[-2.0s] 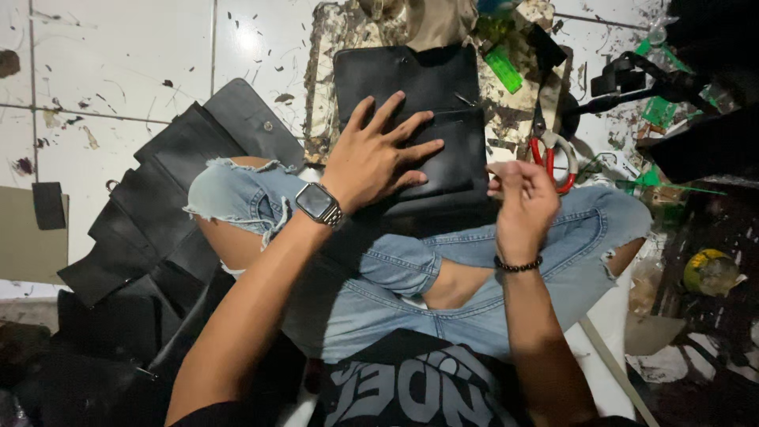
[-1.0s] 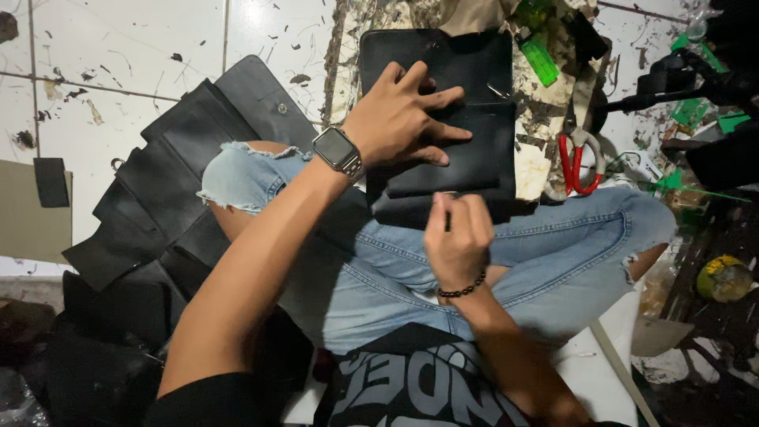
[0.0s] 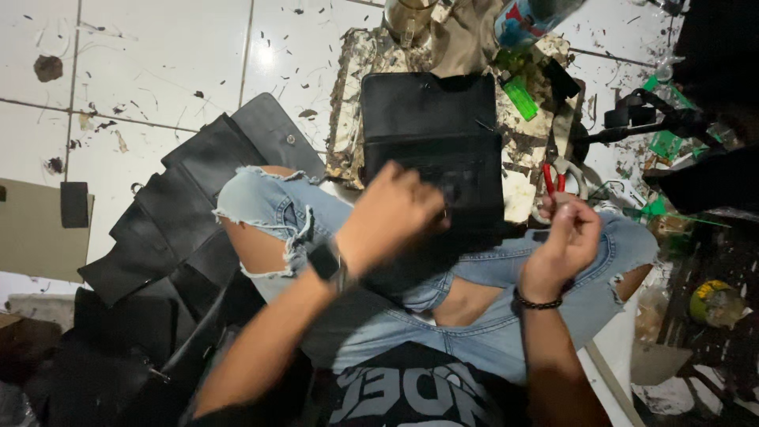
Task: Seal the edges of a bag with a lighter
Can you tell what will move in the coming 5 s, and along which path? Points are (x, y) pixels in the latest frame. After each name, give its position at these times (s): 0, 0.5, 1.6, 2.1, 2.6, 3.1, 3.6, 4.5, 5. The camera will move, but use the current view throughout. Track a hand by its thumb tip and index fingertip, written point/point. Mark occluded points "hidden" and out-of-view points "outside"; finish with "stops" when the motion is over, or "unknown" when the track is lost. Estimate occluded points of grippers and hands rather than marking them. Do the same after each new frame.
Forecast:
black leather wallet with snap flap: (432, 160) (433, 177) (385, 130) (429, 142) (495, 156) (472, 159) (452, 164) stops
small beige rubber piece: (553, 204) hidden hidden hidden (512, 207) (505, 212) (501, 209) (508, 125) (505, 120)
left hand: (438, 225)/(435, 209) (389, 169)/(360, 147) (416, 202)/(404, 193) (472, 239)/(482, 221) (477, 233)/(495, 215) (499, 177)/(515, 141) (500, 167)/(510, 122) (493, 161)/(499, 116) (493, 162)/(500, 116)
right hand: (569, 207)/(567, 205) (520, 201)/(513, 200) (534, 218)/(524, 218) (552, 221)/(539, 219) (528, 204)/(514, 211) (513, 210)/(509, 212) (515, 205)/(504, 210) (507, 123)/(510, 125) (506, 119)/(509, 123)

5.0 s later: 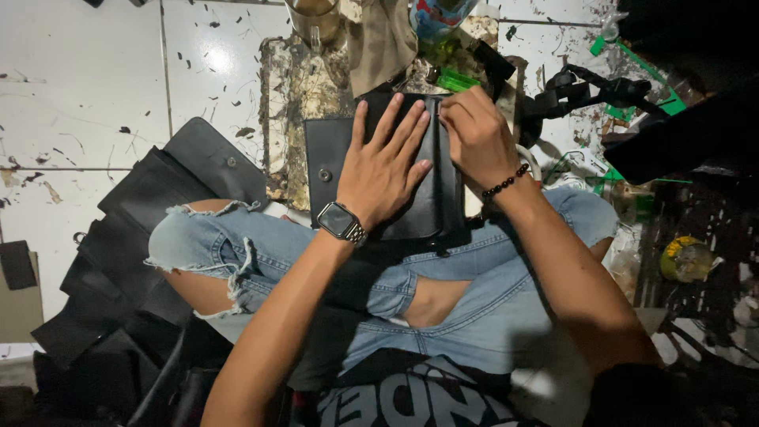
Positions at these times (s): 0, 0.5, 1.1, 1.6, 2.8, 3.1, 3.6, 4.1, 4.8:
small beige rubber piece: (440, 114) (440, 105) (445, 204) (446, 226) (448, 219) (448, 226) (438, 141) (443, 204) (437, 192)
right hand: (441, 113)/(445, 117) (438, 103)/(446, 107) (443, 215)/(443, 217) (450, 233)/(448, 232) (453, 225)/(450, 216) (443, 234)/(445, 216) (441, 147)/(438, 142) (447, 213)/(441, 200) (440, 199)/(438, 193)

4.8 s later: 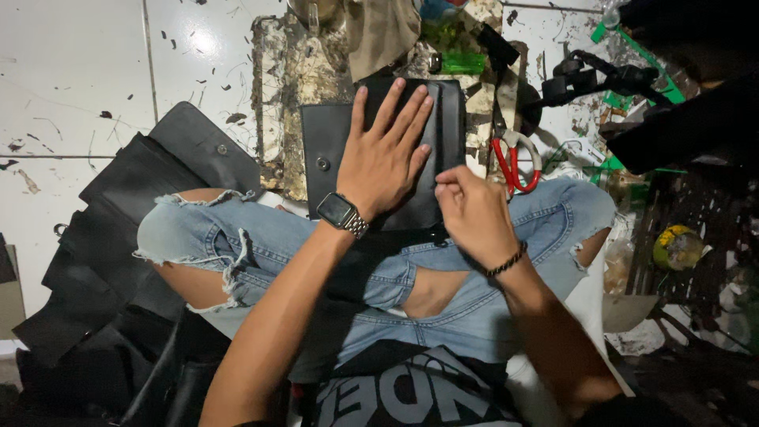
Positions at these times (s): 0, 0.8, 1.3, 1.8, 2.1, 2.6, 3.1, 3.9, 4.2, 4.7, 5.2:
small beige rubber piece: (438, 181) (435, 85) (439, 87) (439, 133) (435, 84) (438, 105) (445, 140) (452, 148) (449, 153) (450, 143) (453, 148)
right hand: (441, 189)/(439, 183) (443, 83)/(439, 81) (443, 91)/(440, 86) (445, 136)/(446, 144) (441, 82)/(439, 83) (451, 117)/(445, 125) (446, 142)/(444, 136) (450, 157)/(456, 138) (446, 161)/(450, 144) (455, 150)/(457, 135) (456, 153)/(457, 153)

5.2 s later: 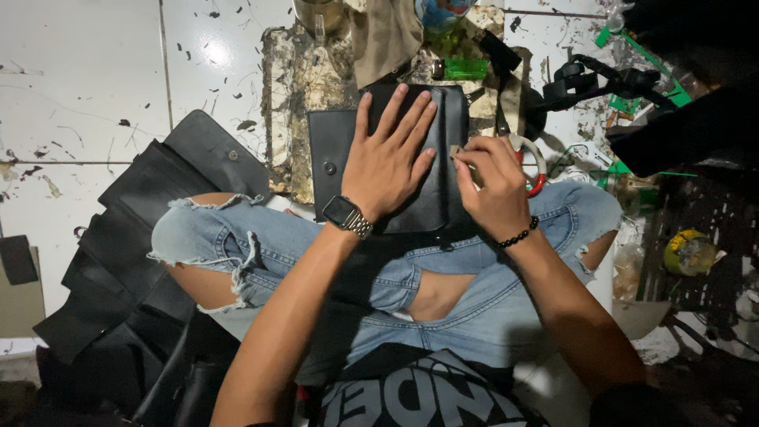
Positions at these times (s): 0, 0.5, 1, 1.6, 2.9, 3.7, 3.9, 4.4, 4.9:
small beige rubber piece: (455, 152) (449, 132) (450, 130) (450, 102) (450, 182) (449, 180) (450, 226) (447, 133) hidden
right hand: (458, 157)/(459, 156) (451, 137)/(457, 140) (457, 134)/(460, 142) (454, 109)/(458, 118) (456, 191)/(455, 191) (453, 187)/(459, 196) (459, 232)/(456, 235) (450, 127)/(451, 130) (486, 174)/(482, 179)

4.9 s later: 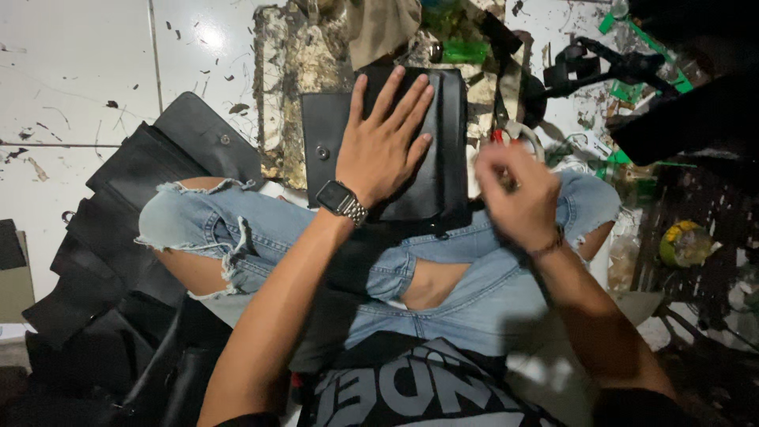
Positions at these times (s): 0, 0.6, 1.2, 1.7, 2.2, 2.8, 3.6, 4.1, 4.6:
right hand: (483, 160)/(479, 165) (422, 136)/(442, 82) (432, 154)/(439, 103) (431, 172)/(437, 120) (430, 200)/(437, 145) (435, 164)/(439, 107) (421, 210)/(432, 145) (424, 137)/(436, 81) (460, 256)/(452, 248)

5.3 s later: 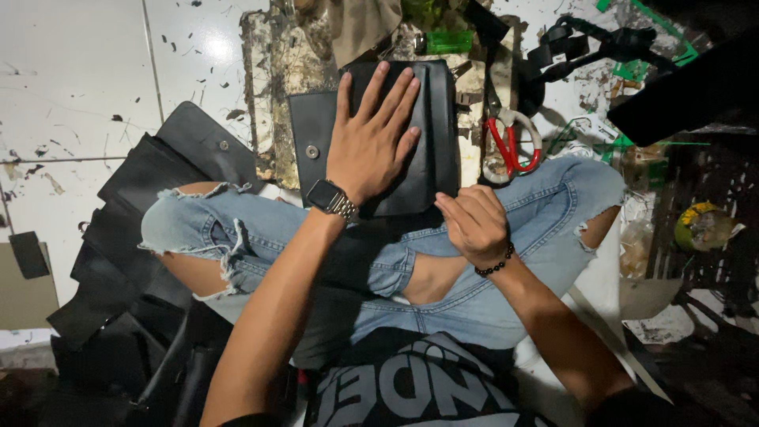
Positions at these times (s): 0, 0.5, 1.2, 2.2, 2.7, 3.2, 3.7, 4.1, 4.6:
right hand: (439, 198)/(440, 197) (449, 200)/(448, 202) (436, 228)/(434, 199) (420, 169)/(425, 130) (407, 128)/(426, 70) (477, 116)/(479, 87) (430, 84)/(428, 85) (440, 96)/(439, 101) (440, 99)/(435, 103)

